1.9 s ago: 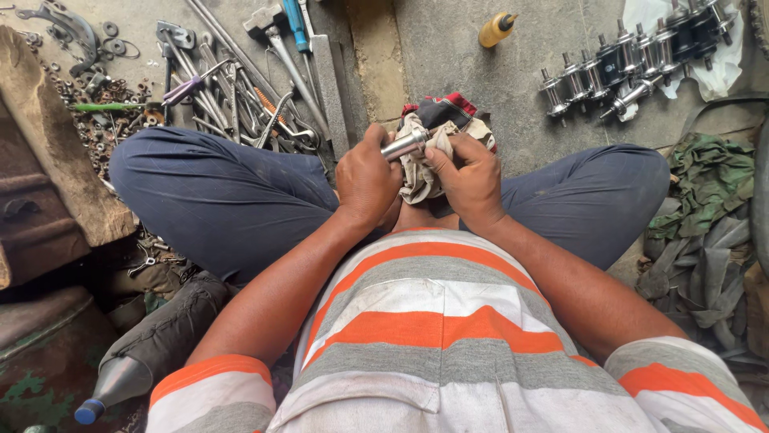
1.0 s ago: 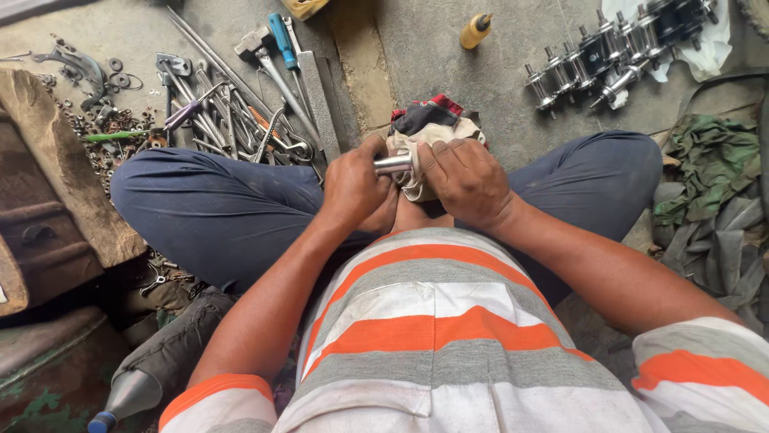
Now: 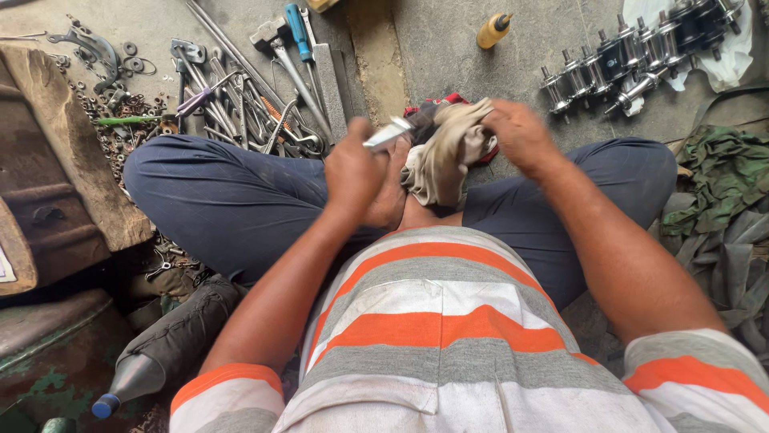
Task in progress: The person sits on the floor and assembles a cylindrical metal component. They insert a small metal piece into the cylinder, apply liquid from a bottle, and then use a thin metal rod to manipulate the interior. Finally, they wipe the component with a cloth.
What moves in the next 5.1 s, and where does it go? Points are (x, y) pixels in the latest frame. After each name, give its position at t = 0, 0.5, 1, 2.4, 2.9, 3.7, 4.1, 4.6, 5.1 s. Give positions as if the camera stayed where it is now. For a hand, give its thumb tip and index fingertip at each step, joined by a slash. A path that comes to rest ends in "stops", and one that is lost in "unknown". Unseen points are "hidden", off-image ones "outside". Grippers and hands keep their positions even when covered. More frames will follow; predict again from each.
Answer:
chrome bicycle wheel hub: (383, 136) (440, 120) (413, 147) (440, 158) (434, 156) (440, 165) (439, 168) (437, 165) (433, 172)
beige cloth rag: (445, 154) (424, 137) stops
left hand: (387, 138)/(372, 131) (425, 175)/(409, 135) (397, 159)/(389, 139) (410, 171)/(407, 154) (401, 168)/(404, 147) (399, 165)/(398, 159) (404, 171)/(402, 166) (405, 168)/(407, 154) (423, 164)/(418, 169)
right hand: (484, 115)/(470, 122) (444, 137)/(428, 134) (474, 117)/(460, 119) (476, 166)/(476, 153) (466, 168)/(469, 149) (473, 176)/(478, 163) (474, 177)/(478, 166) (472, 177)/(477, 164) (463, 186)/(469, 173)

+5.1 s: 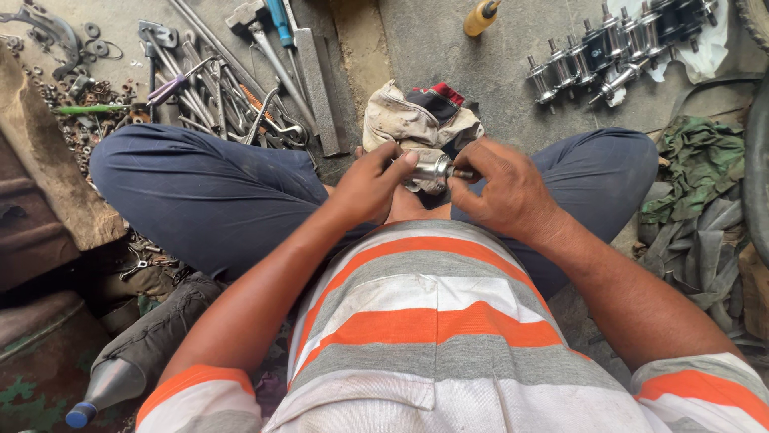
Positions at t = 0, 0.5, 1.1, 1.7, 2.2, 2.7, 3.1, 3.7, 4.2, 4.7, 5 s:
chrome bicycle wheel hub: (423, 168) (414, 152) (413, 147) stops
left hand: (413, 160)/(406, 165) (402, 123)/(394, 152) (402, 117)/(394, 145) (398, 116)/(391, 141) (398, 118)/(390, 145) (397, 117)/(386, 143) stops
right hand: (453, 184)/(459, 170) (456, 156)/(457, 139) (446, 153)/(451, 139) (443, 161)/(443, 145) (444, 163)/(440, 148) (439, 159)/(442, 136) (442, 167)/(442, 148) (443, 157)/(449, 142) stops

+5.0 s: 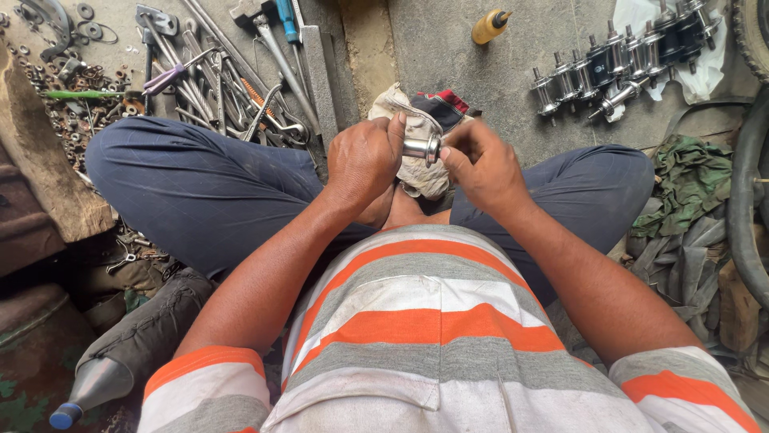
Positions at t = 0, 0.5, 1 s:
chrome bicycle wheel hub: (415, 148) (398, 133) (371, 108)
left hand: (404, 118)/(389, 141) (378, 107)/(374, 138) (351, 98)/(363, 136)
right hand: (445, 158)/(451, 145) (453, 133)/(456, 126) (440, 110)/(452, 114)

